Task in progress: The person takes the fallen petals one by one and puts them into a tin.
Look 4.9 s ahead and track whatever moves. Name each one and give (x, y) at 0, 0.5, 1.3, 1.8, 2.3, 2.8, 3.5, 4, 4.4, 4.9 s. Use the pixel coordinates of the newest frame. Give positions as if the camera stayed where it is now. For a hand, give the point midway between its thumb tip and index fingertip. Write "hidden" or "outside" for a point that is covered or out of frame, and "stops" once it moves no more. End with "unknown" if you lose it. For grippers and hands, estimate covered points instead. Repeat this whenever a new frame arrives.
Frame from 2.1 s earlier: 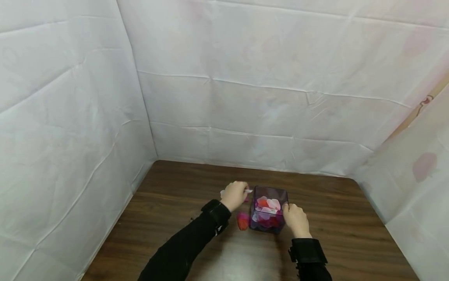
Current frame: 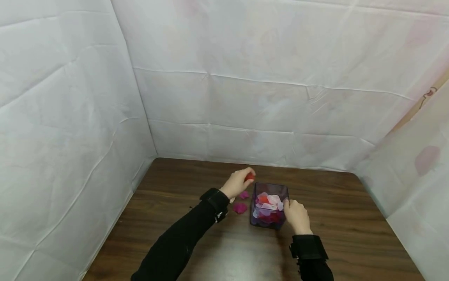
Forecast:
red petal: (250, 177) (273, 203) stops
magenta petal: (240, 208) (240, 208) (240, 208) (239, 206) (236, 196) (230, 214) (230, 215) (230, 215) (230, 209) (259, 181)
left hand: (254, 182) (278, 208) (239, 214) (238, 206) (237, 200) (249, 189) (272, 187) (231, 217) (229, 208) (261, 186)

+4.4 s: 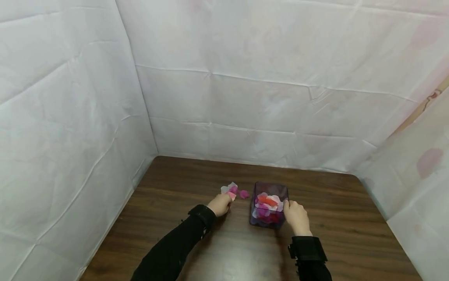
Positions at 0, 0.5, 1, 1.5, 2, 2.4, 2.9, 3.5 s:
magenta petal: (229, 208) (258, 181) (263, 198) (263, 198) (263, 198) (263, 198) (263, 198) hidden
pink and cream petal: (232, 196) (232, 196) (232, 196) (233, 197) (233, 209) (237, 201) (264, 187) (264, 198)
magenta petal: (234, 190) (234, 190) (234, 190) (234, 190) (234, 202) (234, 209) stops
left hand: (228, 207) (260, 185) (271, 190) (235, 198) (231, 213) (238, 204) (265, 189) unknown

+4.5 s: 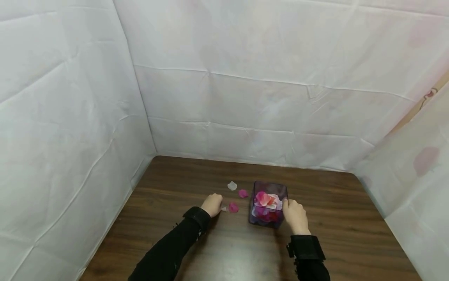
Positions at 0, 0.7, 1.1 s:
pale lavender petal: (223, 209) (269, 188) hidden
left hand: (220, 208) (265, 188) unknown

